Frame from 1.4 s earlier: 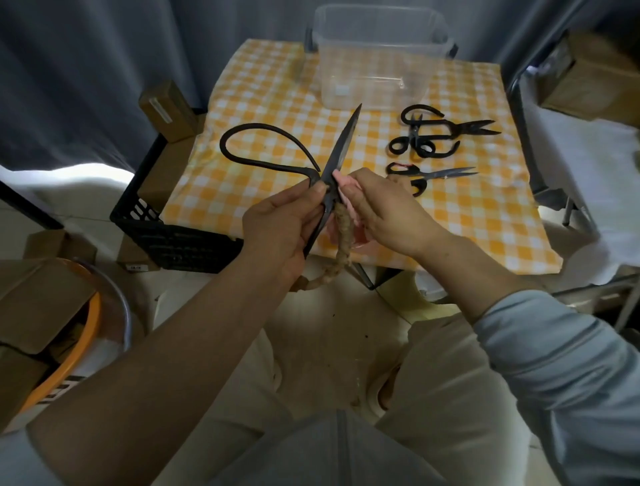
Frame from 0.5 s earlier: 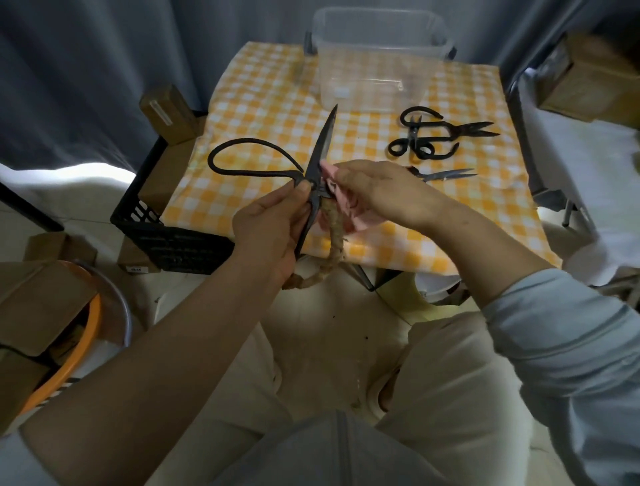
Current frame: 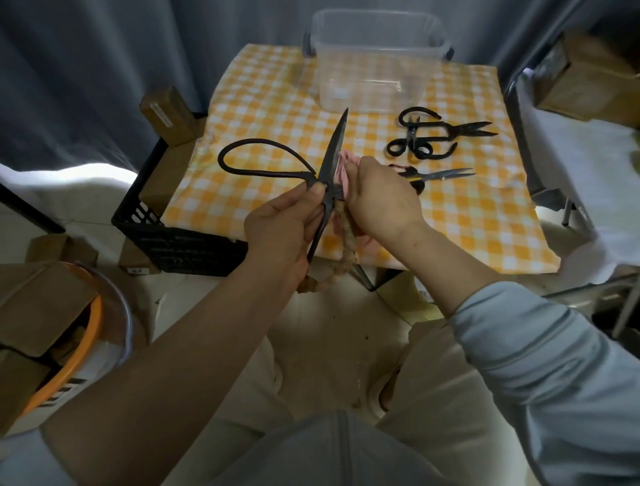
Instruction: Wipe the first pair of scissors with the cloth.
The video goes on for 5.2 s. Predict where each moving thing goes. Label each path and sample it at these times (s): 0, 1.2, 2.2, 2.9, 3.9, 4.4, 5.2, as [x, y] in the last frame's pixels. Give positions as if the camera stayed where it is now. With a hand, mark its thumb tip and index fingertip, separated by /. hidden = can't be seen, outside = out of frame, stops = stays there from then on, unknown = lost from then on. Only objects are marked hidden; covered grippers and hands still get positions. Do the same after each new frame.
pink cloth: [345, 180] [363, 227] [370, 228] [371, 235] [370, 219] [368, 243] [363, 234]
left hand: [323, 191]/[314, 187] [316, 194]/[317, 186] [314, 179]/[315, 170] [318, 181]/[317, 173] [318, 183]/[315, 175] [322, 196]/[320, 188] [326, 181]/[326, 172]
right hand: [348, 156]/[356, 171] [341, 192]/[339, 188] [353, 184]/[348, 195] [357, 192]/[353, 202] [365, 192]/[347, 188] [343, 196]/[342, 204] [338, 176]/[344, 189]

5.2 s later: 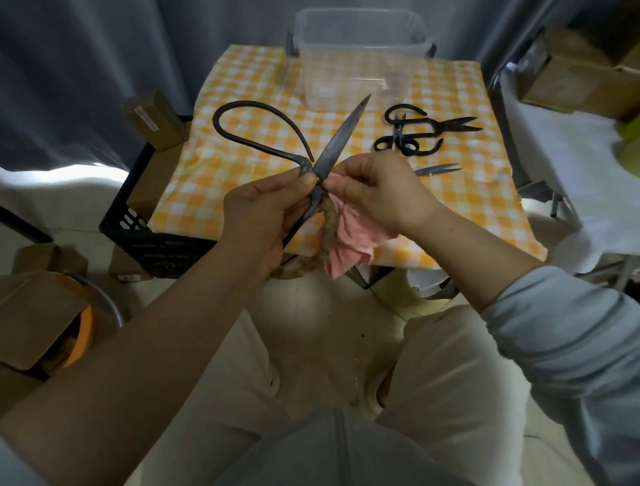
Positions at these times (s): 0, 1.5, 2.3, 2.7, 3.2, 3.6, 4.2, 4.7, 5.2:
large black scissors with one wrapped handle: [318, 178] [299, 180] [277, 165] [309, 187] [307, 187] [313, 199] [320, 215] [312, 211] [318, 223]
pink cloth: [350, 233] [367, 244] [412, 260] [349, 209] [327, 196] [330, 222] [343, 192] [334, 210] [340, 198]
left hand: [311, 181]/[310, 172] [291, 181]/[290, 173] [270, 165]/[269, 161] [301, 186]/[299, 180] [304, 194]/[300, 187] [309, 207]/[310, 200] [314, 215]/[314, 208] [309, 217]/[311, 208] [312, 223]/[315, 215]
right hand: [323, 176]/[330, 189] [338, 202]/[340, 204] [391, 219]/[394, 225] [337, 183]/[331, 174] [344, 184]/[323, 177] [322, 206]/[326, 203] [339, 174]/[339, 170] [329, 196]/[327, 194] [338, 190]/[337, 188]

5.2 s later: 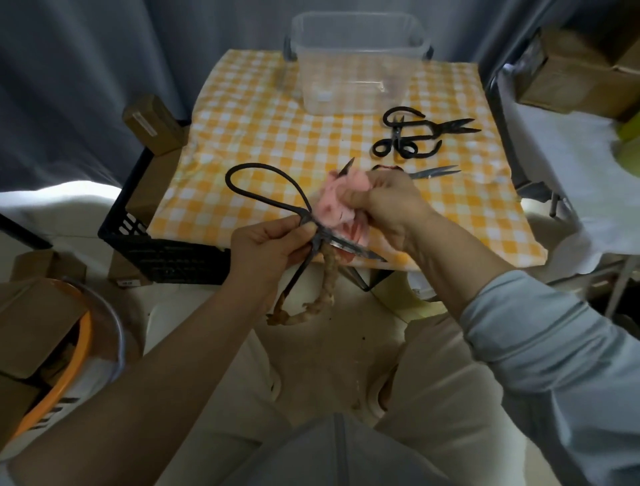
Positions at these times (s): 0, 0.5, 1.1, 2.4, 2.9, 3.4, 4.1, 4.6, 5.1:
large black scissors with one wrapped handle: [319, 228] [317, 225] [315, 232] [293, 223] [305, 209] [304, 207] [296, 208] [302, 200] [301, 203]
pink cloth: [340, 202] [333, 195] [342, 197] [330, 215] [328, 233] [326, 217] [343, 249] [339, 238] [337, 247]
left hand: [313, 228]/[315, 220] [311, 228]/[315, 221] [308, 235]/[308, 226] [289, 224]/[291, 213] [303, 215]/[303, 204] [303, 213]/[301, 206] [292, 211]/[290, 198] [294, 203]/[291, 184] [296, 209]/[294, 195]
right hand: [338, 194]/[337, 193] [331, 190]/[330, 186] [345, 177]/[340, 177] [334, 188]/[325, 204] [315, 210]/[319, 218] [318, 204]/[317, 206] [330, 228]/[333, 232] [322, 211]/[327, 216] [317, 211]/[325, 221]

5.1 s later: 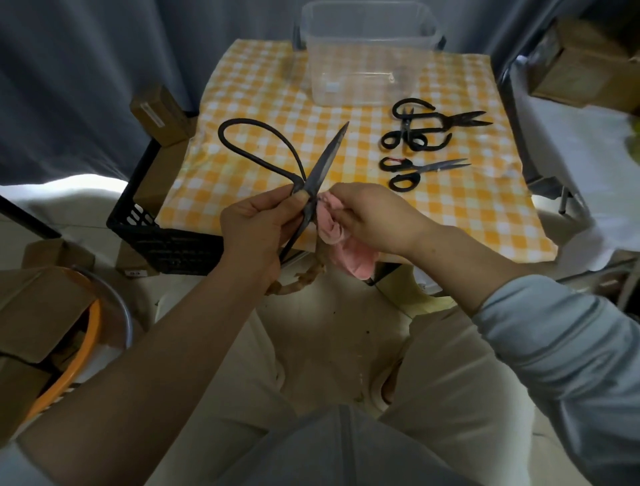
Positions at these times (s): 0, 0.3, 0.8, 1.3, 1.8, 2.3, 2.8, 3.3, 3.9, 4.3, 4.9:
large black scissors with one wrapped handle: [309, 193] [312, 193] [303, 185] [280, 169] [298, 183] [318, 186] [315, 195] [329, 214] [334, 228] [330, 225] [332, 233]
pink cloth: [345, 238] [345, 237] [373, 248] [399, 251] [372, 224] [327, 212] [330, 215] [345, 182] [356, 178] [349, 186] [354, 194]
left hand: [304, 199]/[302, 185] [304, 198]/[304, 186] [298, 186]/[295, 177] [275, 172]/[273, 164] [293, 183]/[290, 174] [315, 196]/[314, 186] [312, 202]/[312, 189] [324, 219]/[327, 209] [328, 232]/[332, 219] [327, 229]/[333, 219] [327, 237]/[329, 224]
right hand: [325, 202]/[333, 212] [325, 201]/[328, 207] [356, 219]/[356, 220] [387, 223]/[386, 226] [369, 190]/[352, 179] [328, 190]/[321, 186] [330, 195]/[327, 194] [348, 167]/[345, 173] [361, 165]/[356, 177] [351, 178]/[346, 184] [353, 181]/[346, 182]

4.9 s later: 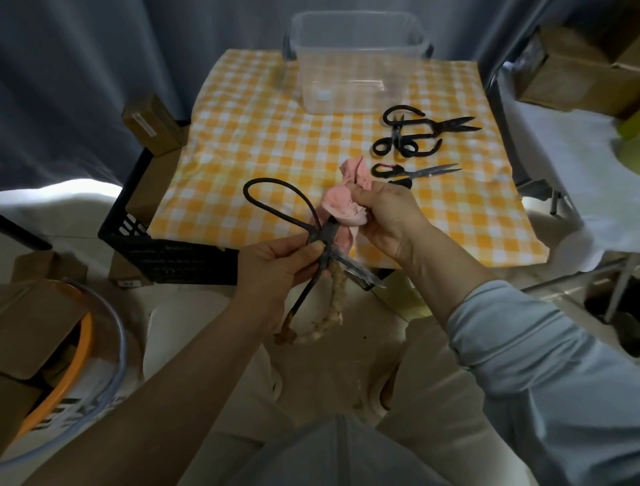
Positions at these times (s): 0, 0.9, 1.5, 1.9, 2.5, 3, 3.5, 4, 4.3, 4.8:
large black scissors with one wrapped handle: [325, 243] [321, 242] [326, 247] [324, 247] [325, 244] [326, 240] [324, 229] [326, 222] [323, 218] [323, 226]
pink cloth: [346, 202] [364, 229] [354, 219] [366, 216] [357, 223] [352, 228] [353, 239] [346, 238] [355, 236] [358, 231]
left hand: [320, 246]/[321, 233] [314, 245]/[317, 237] [319, 252]/[323, 243] [319, 252]/[320, 242] [320, 250]/[321, 239] [321, 247]/[323, 234] [319, 235]/[320, 222] [322, 230]/[325, 217] [317, 224]/[317, 213] [316, 230]/[315, 217]
right hand: [345, 189]/[338, 190] [358, 199]/[348, 202] [349, 191]/[336, 187] [368, 183]/[366, 185] [358, 192]/[349, 192] [344, 207]/[347, 211] [338, 217]/[339, 213] [328, 224]/[330, 217] [344, 217]/[342, 207] [349, 214]/[345, 205]

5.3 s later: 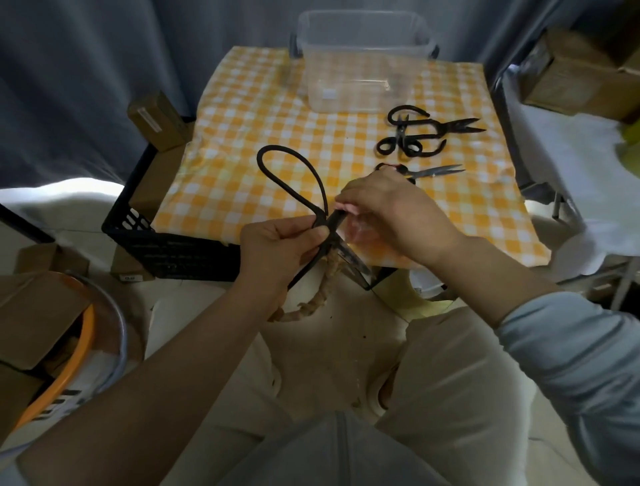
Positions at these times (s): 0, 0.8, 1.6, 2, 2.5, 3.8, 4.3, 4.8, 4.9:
large black scissors with one wrapped handle: [329, 229] [324, 228] [319, 231] [320, 236] [321, 215] [317, 223] [323, 214] [328, 221] [328, 223]
pink cloth: [358, 226] [353, 225] [364, 220] [366, 221] [358, 215] [384, 207] [350, 196] [346, 186] [347, 186]
left hand: [323, 231]/[317, 215] [317, 230]/[313, 213] [313, 232]/[311, 222] [313, 237]/[309, 225] [316, 214]/[309, 203] [310, 221]/[304, 204] [316, 218]/[311, 198] [323, 223]/[319, 198] [323, 226]/[321, 204]
right hand: [346, 215]/[335, 204] [337, 219]/[331, 201] [361, 199]/[349, 184] [366, 195]/[356, 187] [355, 198]/[331, 182] [386, 174]/[373, 162] [359, 164]/[342, 152] [360, 160]/[345, 161] [363, 162]/[352, 171]

